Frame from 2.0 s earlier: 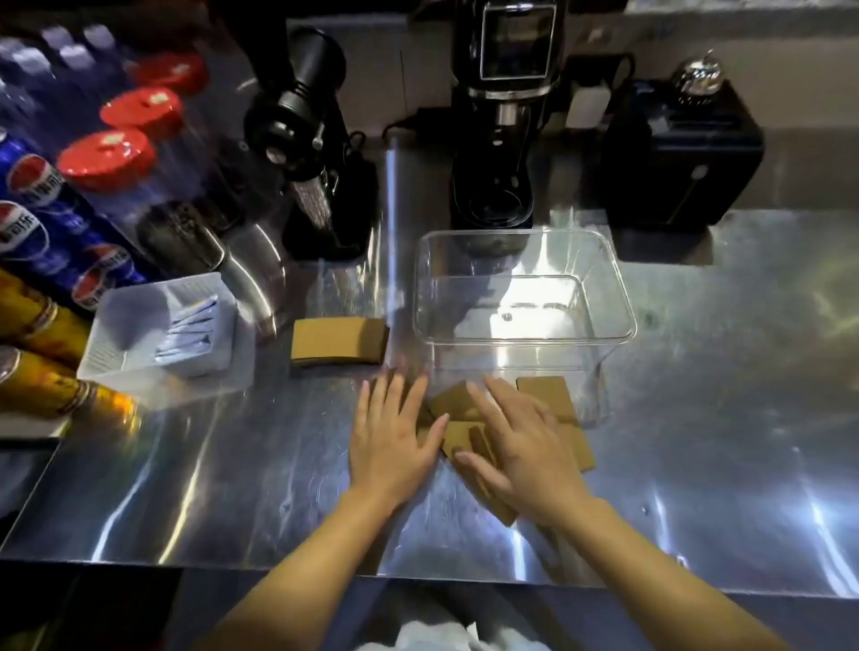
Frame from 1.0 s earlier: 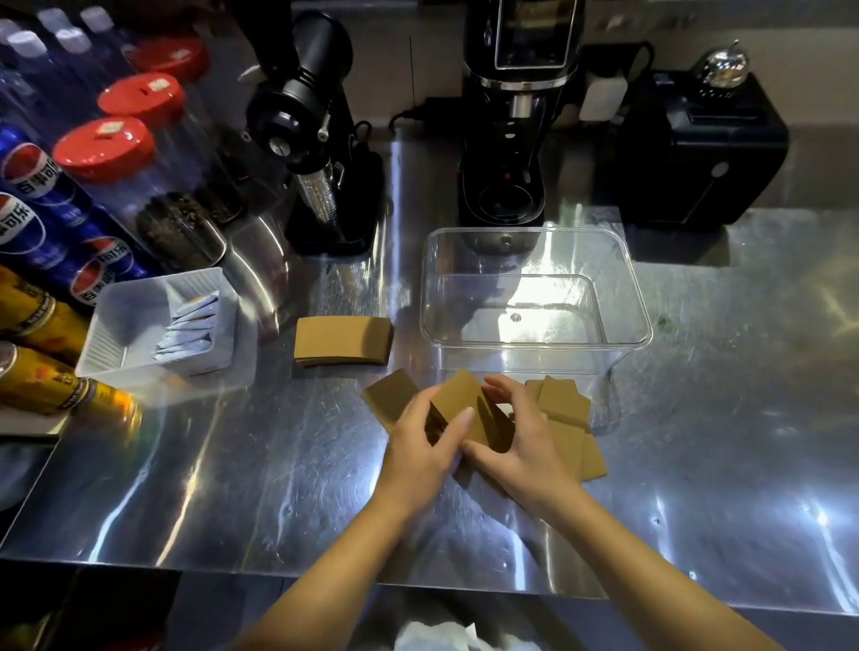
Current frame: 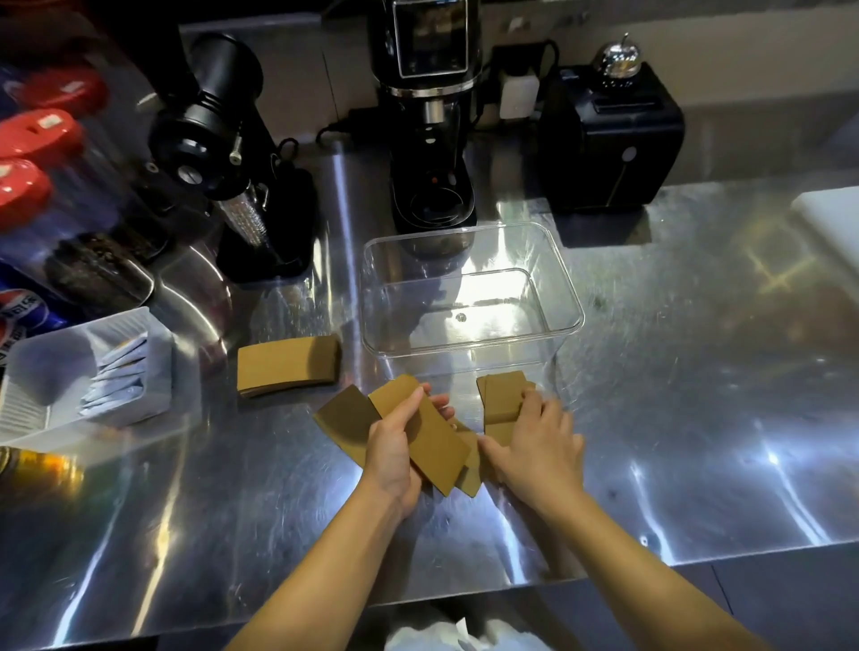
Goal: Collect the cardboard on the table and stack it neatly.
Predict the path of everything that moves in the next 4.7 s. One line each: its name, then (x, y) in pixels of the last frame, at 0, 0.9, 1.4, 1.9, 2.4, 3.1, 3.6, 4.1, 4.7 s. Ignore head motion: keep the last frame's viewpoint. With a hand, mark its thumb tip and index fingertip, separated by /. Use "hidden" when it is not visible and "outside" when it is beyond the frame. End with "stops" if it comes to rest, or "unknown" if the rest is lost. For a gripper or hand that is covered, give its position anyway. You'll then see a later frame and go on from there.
bunch of brown cardboard sleeves: (420, 432) (419, 435) (422, 450) (416, 453) (397, 450) (365, 450) (390, 464) (356, 462) (288, 488)
brown cardboard sleeve: (507, 413) (439, 449) hidden hidden hidden hidden hidden hidden hidden
brown cardboard sleeve: (517, 448) (517, 448) (509, 421) (456, 418) hidden hidden hidden hidden hidden
brown cardboard sleeve: (466, 463) (466, 463) (466, 463) (466, 463) (447, 451) (428, 439) (399, 433) hidden hidden
left hand: (425, 389)/(438, 388) (431, 398)/(448, 400) (425, 397)/(441, 405) (412, 391)/(438, 400) (401, 413)/(427, 401) (363, 404)/(382, 405) (392, 404)/(427, 409) (360, 431)/(383, 410) (273, 444)/(290, 436)
right hand: (474, 426)/(528, 394) (419, 460)/(429, 426) (486, 435)/(536, 405) (470, 401)/(480, 387) (411, 424)/(421, 412) (442, 434)/(456, 441) (415, 424)/(421, 412) (380, 429)/(388, 419) (370, 453)/(393, 433)

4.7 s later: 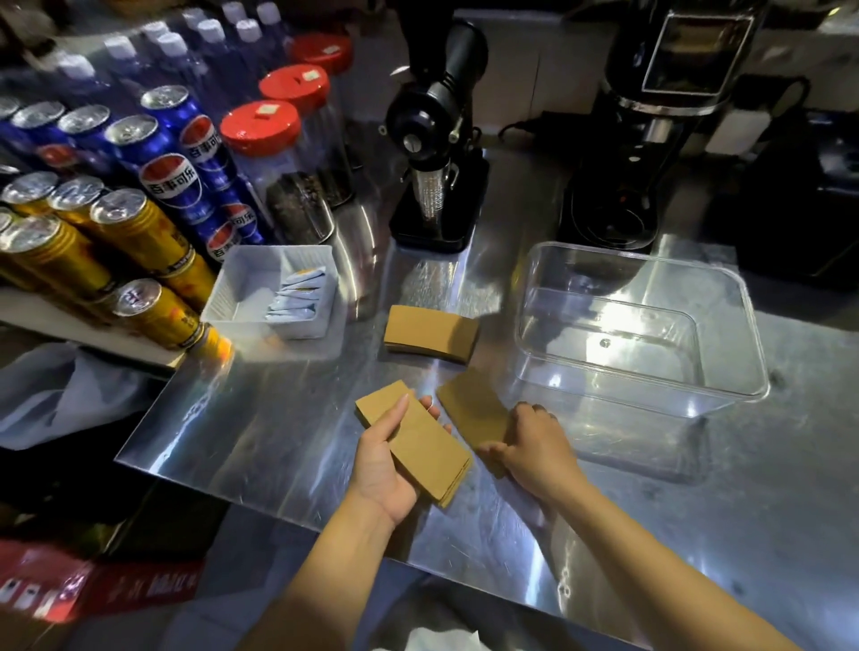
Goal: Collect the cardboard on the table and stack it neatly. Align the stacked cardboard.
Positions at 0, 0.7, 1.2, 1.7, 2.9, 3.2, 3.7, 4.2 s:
bunch of brown cardboard sleeves: (413, 442) (447, 446) (492, 423) (510, 435) (508, 431) (492, 427) (440, 370) (433, 310)
left hand: (414, 398)/(427, 397) (468, 425)/(474, 417) (500, 452)/(483, 385) (522, 441)/(479, 420) (495, 438)/(484, 411) (469, 430)/(457, 404) (417, 364)/(401, 341) (413, 301)/(408, 292)
right hand: (482, 440)/(509, 430) (457, 455)/(479, 453) (474, 426)/(476, 409) (549, 392)/(539, 421) (547, 407)/(543, 423) (527, 430)/(531, 420) (478, 375)/(477, 367) (465, 310)/(460, 315)

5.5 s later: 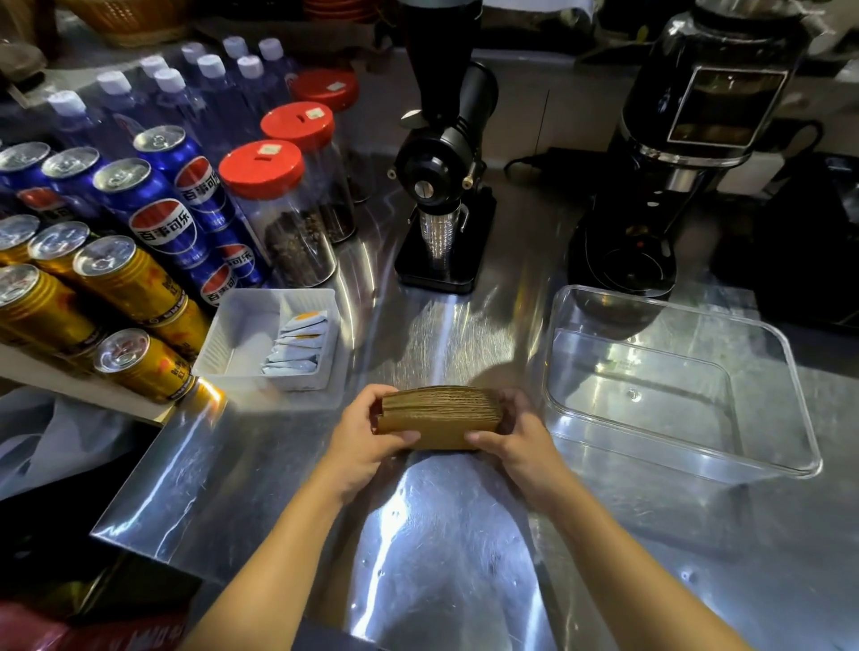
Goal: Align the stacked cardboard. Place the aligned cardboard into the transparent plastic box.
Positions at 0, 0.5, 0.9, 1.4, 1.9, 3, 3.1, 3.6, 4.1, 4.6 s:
stack of brown cardboard sleeves: (440, 416) (435, 429) (442, 440) (447, 450) (461, 452) (549, 368) (594, 348) (661, 360) (640, 358) (633, 356)
left hand: (417, 437)/(406, 398) (406, 405)/(403, 390) (397, 401)/(419, 408) (401, 411)/(421, 435) (418, 420)/(425, 435) (505, 378)/(494, 329) (549, 359)/(540, 312) (640, 354)/(611, 343) (616, 350)/(615, 351) (615, 346)/(599, 343)
right hand: (465, 434)/(481, 399) (453, 422)/(457, 410) (481, 403)/(466, 415) (482, 410)/(471, 432) (463, 479)/(477, 443) (586, 397)/(614, 349) (633, 375)/(659, 331) (700, 371)/(695, 370) (669, 359)/(668, 367) (671, 359)/(667, 363)

